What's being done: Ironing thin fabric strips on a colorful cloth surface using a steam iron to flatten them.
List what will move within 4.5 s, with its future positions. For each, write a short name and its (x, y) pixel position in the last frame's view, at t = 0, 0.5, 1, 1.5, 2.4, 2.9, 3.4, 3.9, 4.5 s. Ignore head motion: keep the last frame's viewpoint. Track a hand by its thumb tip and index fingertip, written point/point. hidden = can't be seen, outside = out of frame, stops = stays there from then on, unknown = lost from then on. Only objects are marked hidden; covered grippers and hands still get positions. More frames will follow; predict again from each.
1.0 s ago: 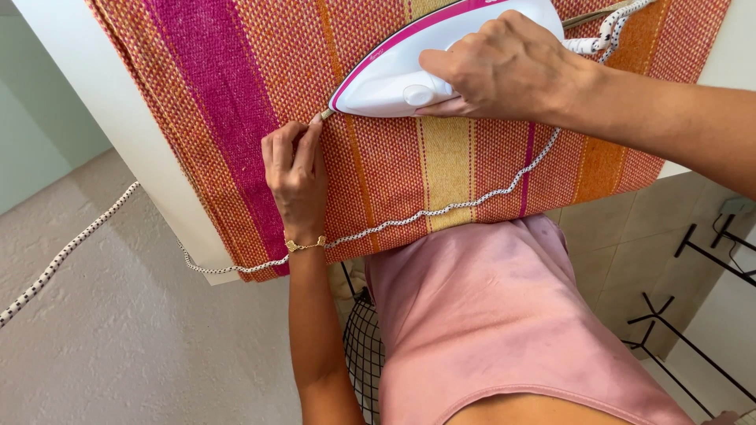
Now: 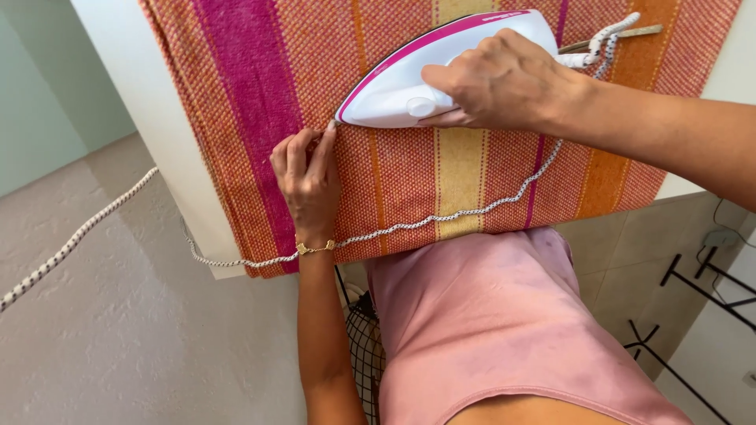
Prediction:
left hand: (328, 139)/(331, 124) (279, 147)/(275, 139) (277, 142)/(275, 133) (281, 139)/(277, 129) stops

